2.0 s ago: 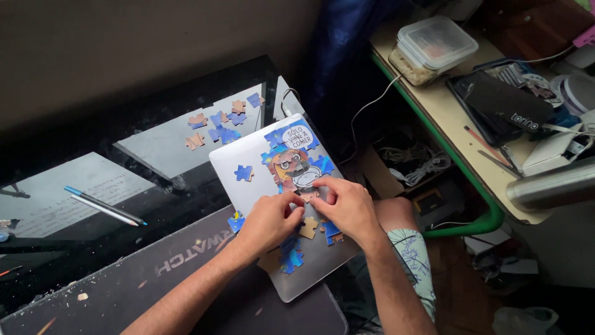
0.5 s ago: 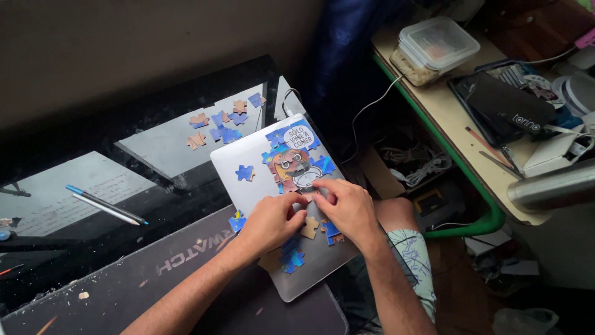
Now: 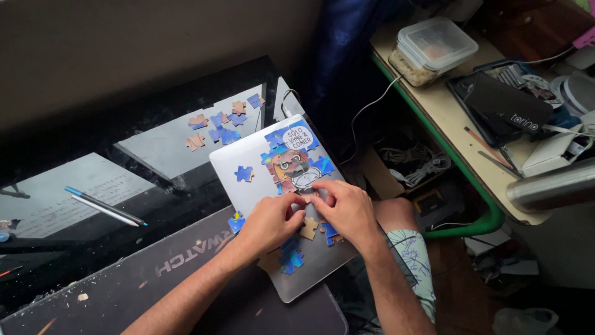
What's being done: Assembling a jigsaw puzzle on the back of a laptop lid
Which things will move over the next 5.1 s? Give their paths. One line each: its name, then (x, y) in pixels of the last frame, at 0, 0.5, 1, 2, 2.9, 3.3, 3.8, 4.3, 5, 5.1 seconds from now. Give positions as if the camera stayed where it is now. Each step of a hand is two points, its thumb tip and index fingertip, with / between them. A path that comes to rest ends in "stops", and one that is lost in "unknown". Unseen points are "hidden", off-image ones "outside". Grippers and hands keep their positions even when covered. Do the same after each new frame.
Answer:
blue puzzle piece with straight edge: hidden hidden hidden hidden (312, 225) (311, 220) (316, 213) (316, 237) (319, 233) (319, 233)
left hand: (302, 212)/(306, 204) (302, 211)/(305, 203) (301, 212)/(304, 204) (269, 213)/(266, 213) (301, 218)/(302, 218) (308, 214)/(303, 227) (313, 208)/(303, 228) (303, 237)/(291, 226) (312, 207)/(307, 213) (312, 206)/(309, 212)
right hand: (313, 198)/(310, 186) (313, 197)/(309, 185) (314, 197)/(311, 185) (308, 239)/(313, 218) (319, 229)/(322, 226) (315, 221)/(317, 225) (324, 211)/(324, 207) (322, 226)/(321, 233) (312, 219)/(319, 203) (315, 215)/(321, 199)

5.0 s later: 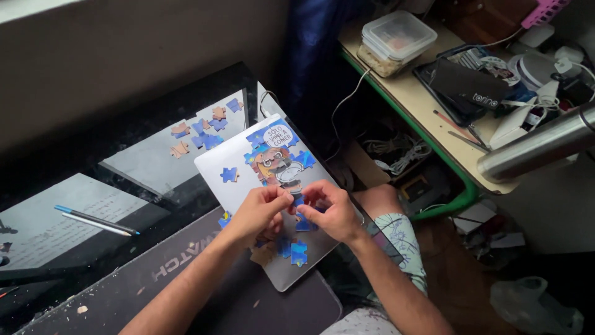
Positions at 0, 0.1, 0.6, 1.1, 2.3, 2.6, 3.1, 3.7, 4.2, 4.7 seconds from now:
small blue puzzle piece: (297, 200) (299, 199) (309, 178) (306, 179) (308, 177) (310, 177) (309, 179) (305, 184) (304, 185) (305, 189)
left hand: (295, 198)/(291, 204) (296, 197)/(294, 203) (295, 206)/(296, 214) (295, 207)/(295, 215) (296, 207)/(297, 215) (297, 207)/(298, 213) (293, 211)/(293, 196) (295, 212)/(293, 198) (294, 212)/(293, 193) (293, 212)/(293, 193)
right hand: (297, 209)/(302, 193) (300, 205)/(304, 189) (312, 179)/(309, 172) (309, 178)/(305, 170) (305, 182)/(310, 174) (308, 183)/(312, 176) (312, 186)/(316, 180) (310, 189)/(314, 188) (309, 192)/(312, 190) (309, 195)/(314, 193)

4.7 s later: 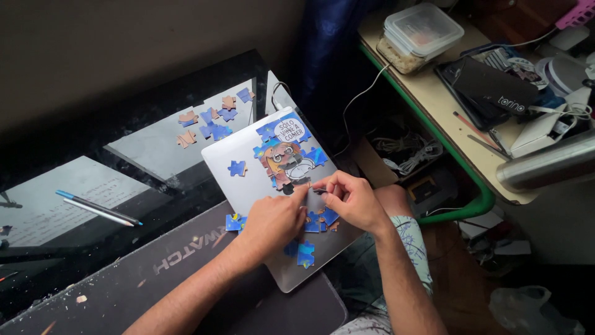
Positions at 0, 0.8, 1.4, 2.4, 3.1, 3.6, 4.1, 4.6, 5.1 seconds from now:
small blue puzzle piece: (317, 188) (316, 189) (312, 195) (307, 191) stops
left hand: (303, 211)/(303, 191) (299, 210)/(305, 187) (309, 189)/(309, 190) (303, 196)/(307, 188) (302, 186)/(297, 184) (306, 190)/(310, 183) (306, 192)/(312, 185) stops
right hand: (321, 195)/(326, 193) (323, 197)/(328, 198) (313, 197)/(315, 189) (309, 194)/(307, 190) (308, 191)/(308, 184) (310, 192)/(310, 186) (310, 190)/(310, 183) (312, 188)/(313, 181) (308, 194)/(308, 184)

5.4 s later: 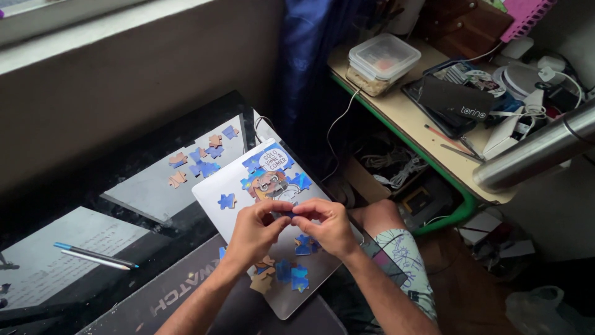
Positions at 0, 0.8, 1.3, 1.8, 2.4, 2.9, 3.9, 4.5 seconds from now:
small blue puzzle piece: (290, 214) (291, 213) (294, 214) (292, 216) (292, 214) (290, 212) (301, 202) (299, 203)
left hand: (291, 219)/(294, 206) (294, 218)/(295, 201) (291, 213)/(295, 202) (291, 216)/(295, 210) (292, 216)/(294, 210) (287, 215)/(288, 210) (196, 172)/(196, 173) (190, 175)/(192, 176)
right hand: (292, 219)/(291, 209) (293, 217)/(293, 209) (294, 216)/(294, 209) (291, 218)/(290, 209) (291, 216)/(290, 208) (290, 217)/(293, 209) (299, 204)/(302, 201) (299, 207)/(302, 202)

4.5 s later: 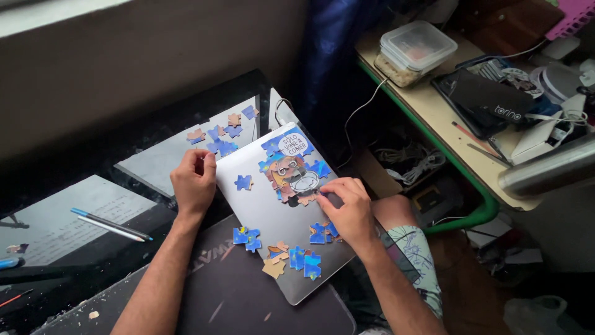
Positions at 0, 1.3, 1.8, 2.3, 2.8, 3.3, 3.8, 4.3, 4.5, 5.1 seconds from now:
blue puzzle piece with yellow-green mark: (253, 240) (253, 240) (253, 240) (253, 240) (253, 240) (255, 239) (270, 216) (287, 189) (284, 190) (287, 194)
left hand: (210, 154)/(211, 154) (211, 154)/(213, 156) (211, 153)/(213, 156) (250, 170)/(250, 167) (230, 171)/(232, 166) (253, 246)/(247, 224) (270, 214)/(265, 215) (280, 193)/(275, 179) (281, 189)/(284, 186) (288, 195)/(291, 183)
right hand: (318, 196)/(322, 191) (316, 197)/(319, 190) (315, 197)/(316, 191) (331, 187)/(328, 183) (336, 186)/(331, 183) (322, 208)/(318, 206) (320, 208)/(316, 206) (297, 186)/(293, 180) (287, 197)/(285, 183) (289, 197)/(290, 182)

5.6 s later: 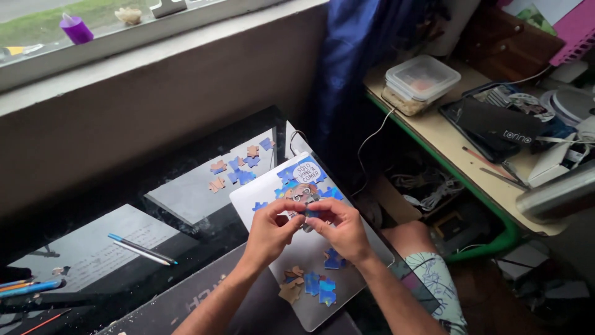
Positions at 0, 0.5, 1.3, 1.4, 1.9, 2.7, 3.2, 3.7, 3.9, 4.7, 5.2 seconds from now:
blue puzzle piece with yellow-green mark: (307, 213) (309, 216) (305, 216) (302, 218) (304, 225) (305, 218) (309, 211) (309, 207) (308, 206) (290, 206) (272, 197)
left hand: (305, 217)/(307, 205) (306, 218)/(308, 209) (303, 219)/(305, 203) (301, 218)/(305, 203) (305, 218)/(305, 225) (306, 228)/(304, 228) (307, 216)/(307, 209) (305, 215)/(298, 197) (307, 219)/(299, 195) (286, 207)/(288, 212) (266, 197)/(270, 200)
right hand: (306, 219)/(307, 205) (308, 215)/(309, 209) (305, 221)/(304, 211) (303, 224)/(301, 213) (306, 224)/(300, 218) (307, 219)/(308, 213) (307, 216)/(307, 198) (306, 219)/(312, 195) (312, 215)/(320, 194) (302, 218)/(303, 213) (315, 210)/(313, 205)

